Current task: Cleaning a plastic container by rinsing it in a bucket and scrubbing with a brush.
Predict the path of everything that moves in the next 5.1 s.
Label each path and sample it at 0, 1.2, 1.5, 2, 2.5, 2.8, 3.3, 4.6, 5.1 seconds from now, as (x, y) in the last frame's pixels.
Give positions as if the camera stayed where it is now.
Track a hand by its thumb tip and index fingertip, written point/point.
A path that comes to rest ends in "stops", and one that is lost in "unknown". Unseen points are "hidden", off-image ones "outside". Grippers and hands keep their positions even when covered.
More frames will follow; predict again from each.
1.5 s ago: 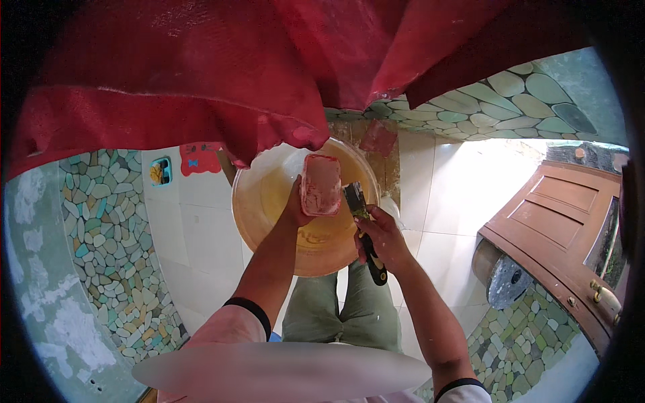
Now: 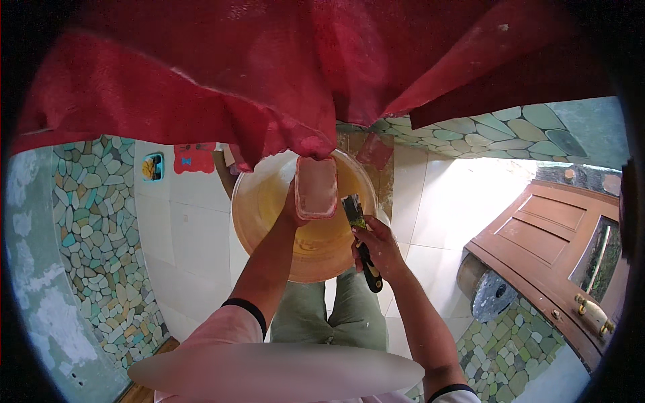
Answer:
red rectangular plastic container: (316, 187) (310, 216) (297, 210) (290, 210) (290, 206) (293, 206) (290, 203) (288, 211) (279, 217)
scraper with black and yellow handle: (362, 243) (348, 222) (362, 207) (361, 202) (360, 204) (369, 203) (375, 202) (430, 199) (405, 186)
left hand: (298, 178)/(315, 173) (289, 214)/(291, 191) (280, 211)/(276, 191) (269, 210)/(270, 191) (270, 208)/(271, 189) (278, 210)/(268, 186) (290, 217)/(265, 187) (268, 209)/(278, 198) (258, 219)/(269, 206)
right hand: (356, 230)/(355, 229) (324, 219)/(331, 201) (340, 210)/(345, 190) (342, 210)/(341, 184) (347, 196)/(340, 189) (357, 196)/(351, 189) (369, 196)/(364, 187) (447, 184)/(437, 183) (406, 179)/(406, 177)

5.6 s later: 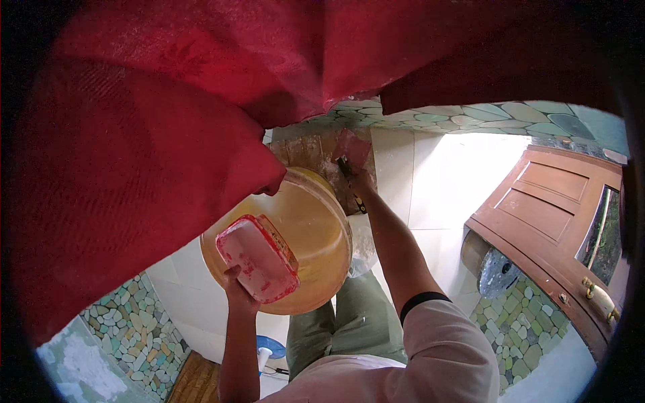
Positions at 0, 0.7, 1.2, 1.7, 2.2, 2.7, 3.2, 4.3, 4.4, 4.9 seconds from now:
red rectangular plastic container: (258, 259) (264, 268) (283, 275) (306, 298) (319, 311) (330, 320) (322, 338) (340, 317) (341, 317) (334, 333)
left hand: (235, 267)/(245, 245) (244, 280)/(252, 256) (254, 292)/(266, 263) (273, 304)/(292, 276) (295, 323)/(306, 289) (302, 327)/(311, 297) (302, 338)/(310, 313) (314, 326)/(320, 309) (315, 326)/(320, 310) (310, 330)/(317, 313)
right hand: (349, 175)/(348, 165) (355, 170)/(355, 161) (329, 271)/(324, 237) (328, 314)/(316, 282) (385, 276)/(371, 254) (397, 252)/(389, 247) (368, 237)/(362, 231) (360, 226)/(355, 210) (358, 230)/(354, 213) (354, 236)/(351, 214)

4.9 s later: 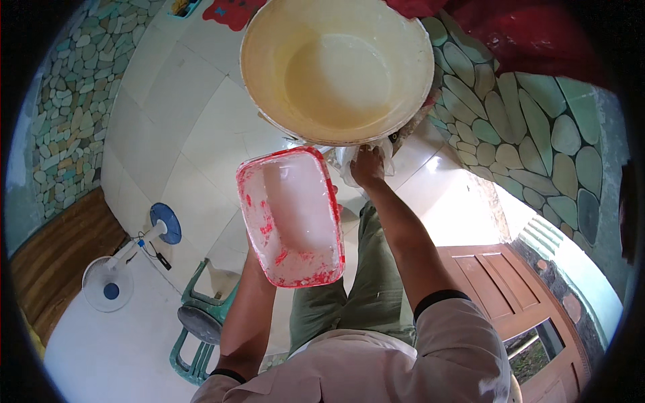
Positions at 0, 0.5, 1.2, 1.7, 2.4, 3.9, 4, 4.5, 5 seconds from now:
red rectangular plastic container: (291, 217) (294, 216) (291, 221) (297, 222) (299, 220) (301, 215) (307, 215) (311, 227) (334, 218)
left hand: (270, 190)/(292, 179) (284, 193)/(320, 177) (275, 197)/(316, 180) (275, 199)/(319, 181) (282, 198)/(320, 181) (281, 191)/(321, 177) (284, 192)/(325, 177) (289, 208)/(330, 189) (311, 204)/(330, 191)
right hand: (354, 161)/(368, 143) (354, 164)/(364, 143) (358, 172)/(362, 153) (359, 173)/(360, 153) (357, 169)/(360, 157) (360, 170)/(359, 165) (360, 170)/(360, 165) (354, 169)/(360, 164) (364, 165)/(366, 160)

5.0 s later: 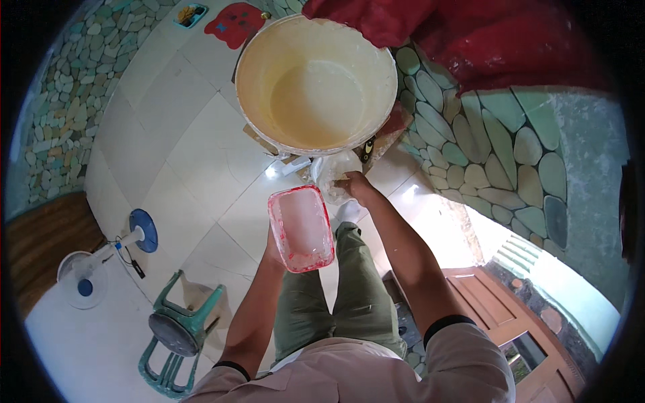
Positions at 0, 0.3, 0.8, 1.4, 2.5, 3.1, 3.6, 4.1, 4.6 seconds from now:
red rectangular plastic container: (301, 229) (320, 214) (341, 209) (325, 219) (274, 231) (265, 229) (258, 230) stops
left hand: (280, 214)/(299, 204) (292, 197)/(317, 192) (305, 193)/(337, 183) (283, 202)/(328, 190) (231, 208)/(278, 193) (222, 208)/(274, 194) (211, 213)/(263, 195) (213, 211)/(264, 196) (209, 213)/(258, 195)
right hand: (332, 183)/(335, 179) (341, 184)/(340, 179) (333, 205)/(338, 195) (319, 211)/(319, 190) (262, 234)/(267, 212) (272, 252)/(265, 220) (260, 252)/(249, 232) (249, 254)/(257, 237) (257, 254)/(248, 236)

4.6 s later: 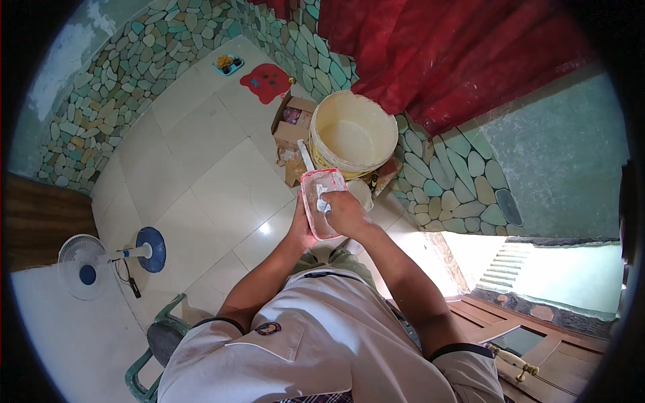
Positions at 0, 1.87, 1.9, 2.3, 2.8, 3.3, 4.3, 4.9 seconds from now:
right hand: (330, 213)/(324, 203) (326, 217)/(326, 205) (326, 217)/(326, 205) (329, 216)/(327, 205) (335, 208)/(332, 204) (337, 214)/(328, 198) (334, 210)/(322, 191) (324, 201)/(327, 197)

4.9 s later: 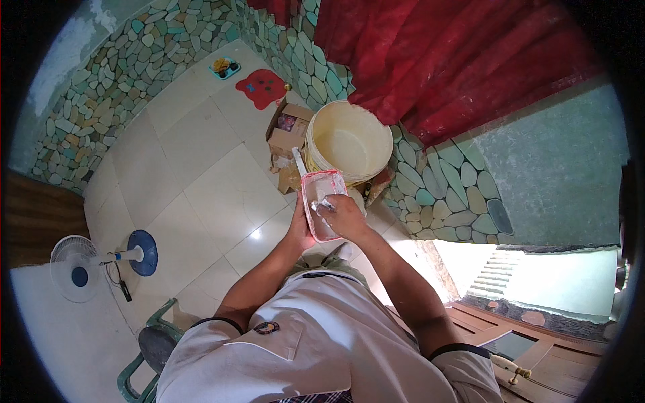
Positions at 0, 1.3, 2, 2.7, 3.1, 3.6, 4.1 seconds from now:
red rectangular plastic container: (324, 206) (323, 205) (319, 207) (314, 210) (321, 203) (308, 215) (304, 237)
left hand: (300, 189)/(330, 187) (298, 190)/(327, 185) (294, 193)/(323, 187) (288, 195)/(317, 186) (299, 189)/(323, 180) (294, 202)/(311, 194) (292, 224)/(309, 215)
right hand: (320, 211)/(324, 206) (322, 214)/(326, 211) (321, 215)/(320, 207) (323, 218)/(313, 199) (330, 214)/(319, 199) (361, 199)/(355, 195) (340, 222)/(339, 220)

